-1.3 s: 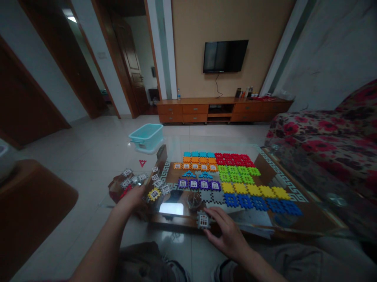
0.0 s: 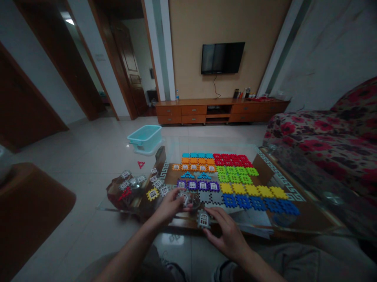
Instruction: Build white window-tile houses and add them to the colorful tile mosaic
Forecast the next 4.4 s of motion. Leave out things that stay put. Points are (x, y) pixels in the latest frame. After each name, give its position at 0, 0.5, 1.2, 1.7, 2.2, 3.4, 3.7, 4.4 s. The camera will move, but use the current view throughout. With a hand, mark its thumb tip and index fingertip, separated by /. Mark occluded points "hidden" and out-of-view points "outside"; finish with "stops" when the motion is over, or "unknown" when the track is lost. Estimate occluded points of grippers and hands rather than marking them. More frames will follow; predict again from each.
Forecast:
gray tile with white window: (204, 219) (208, 217) (206, 216) (209, 213) (208, 219) (209, 223) (209, 223) (206, 213)
white window insert: (184, 198) (198, 210) (201, 214) (204, 212) (205, 218) (207, 222) (207, 222) hidden
left hand: (186, 196)/(185, 190) (196, 203)/(199, 199) (200, 207)/(201, 207) (200, 208)/(203, 204) (205, 216)/(207, 208) (206, 222)/(209, 212) (207, 222)/(208, 212) (202, 208)/(203, 200)
right hand: (209, 228)/(205, 209) (212, 226)/(209, 207) (211, 226)/(209, 208) (213, 223)/(213, 205) (212, 228)/(209, 209) (214, 233)/(209, 212) (214, 233)/(209, 212) (209, 224)/(210, 221)

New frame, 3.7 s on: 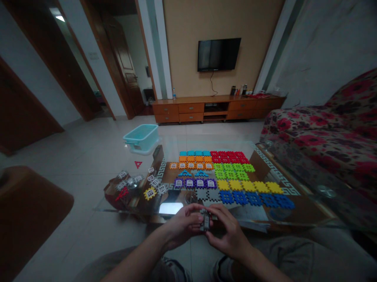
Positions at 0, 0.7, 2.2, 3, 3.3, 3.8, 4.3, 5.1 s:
gray tile with white window: (206, 220) (202, 210) (208, 208) (221, 213) (217, 212) stops
left hand: (204, 219)/(205, 209) (198, 206)/(200, 197) (202, 211)/(203, 196) (211, 222)/(210, 217) (211, 222)/(209, 217) (210, 218)/(210, 217) stops
right hand: (211, 229)/(205, 210) (206, 221)/(207, 218) (214, 216)/(214, 213) (228, 221)/(228, 217) (223, 220)/(224, 216) stops

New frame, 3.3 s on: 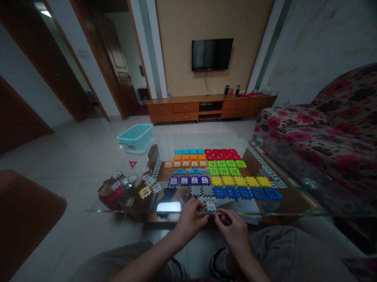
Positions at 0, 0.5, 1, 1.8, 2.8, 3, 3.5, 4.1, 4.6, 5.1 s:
gray tile with white window: (210, 207) (210, 206) (210, 206) (210, 205) (191, 204) (182, 202) (171, 203) stops
left hand: (205, 217)/(203, 212) (204, 214)/(204, 212) (203, 214)/(203, 210) (204, 213)/(204, 211) (184, 212)/(185, 208) (175, 209)/(176, 205) (165, 210)/(164, 211) stops
right hand: (216, 214)/(217, 211) (216, 214)/(217, 211) (216, 214)/(217, 211) (216, 213)/(217, 210) (196, 212)/(198, 210) (187, 210)/(189, 209) (179, 210)/(178, 208) stops

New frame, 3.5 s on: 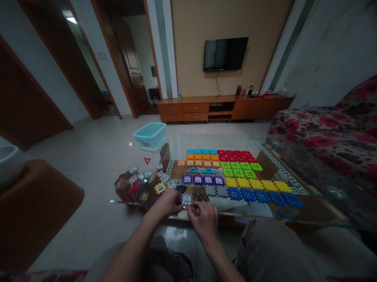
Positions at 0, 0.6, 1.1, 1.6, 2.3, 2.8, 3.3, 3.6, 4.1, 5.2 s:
gray tile with white window: (171, 183) (171, 183) (171, 183) (171, 183) (171, 183) (171, 183) (171, 183) (171, 183) (172, 184) (192, 190)
left hand: (179, 206)/(178, 207) (180, 207)/(178, 206) (179, 207)/(178, 207) (180, 207)/(178, 207) (179, 207)/(178, 205) (180, 207)/(178, 205) (173, 202)/(174, 196) (166, 190)/(168, 185) (172, 187)/(171, 181) (196, 191)/(190, 187)
right hand: (193, 207)/(192, 205) (193, 207)/(193, 206) (193, 207)/(193, 206) (193, 208)/(193, 206) (193, 208)/(193, 206) (193, 208)/(193, 205) (193, 211)/(194, 206) (198, 211)/(197, 207) (212, 204)/(208, 203) (211, 205)/(207, 198)

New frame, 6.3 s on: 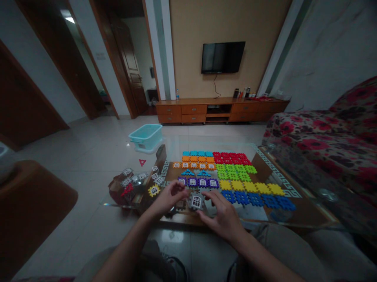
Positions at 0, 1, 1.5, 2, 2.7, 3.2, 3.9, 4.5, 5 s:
white window insert: (160, 180) (160, 180) (161, 176) (180, 190) (193, 200) (193, 204) hidden hidden hidden
left hand: (186, 193)/(182, 189) (161, 182)/(158, 174) (162, 180)/(163, 175) (180, 186)/(178, 186) (193, 196)/(196, 195) (195, 200)/(200, 196) (196, 202)/(202, 200) stops

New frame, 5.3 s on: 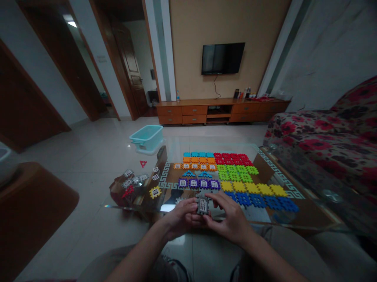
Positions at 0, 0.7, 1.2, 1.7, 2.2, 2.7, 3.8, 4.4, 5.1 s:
gray tile with white window: (179, 201) (179, 201) (179, 201) (179, 201) (179, 201) (179, 201) (179, 208) stops
gray tile with white window: (203, 205) (200, 200) (200, 201) (200, 202) (203, 194) (192, 202) (193, 205) stops
left hand: (198, 206)/(204, 203) (194, 201)/(202, 201) (195, 201)/(201, 202) (196, 202)/(203, 200) (191, 194)/(191, 192) (177, 202)/(181, 195) (180, 213)/(184, 207) stops
right hand: (210, 214)/(205, 196) (209, 207)/(208, 204) (209, 209)/(206, 201) (209, 210)/(206, 203) (209, 202)/(208, 197) (199, 210)/(199, 206) (199, 213)/(200, 210) stops

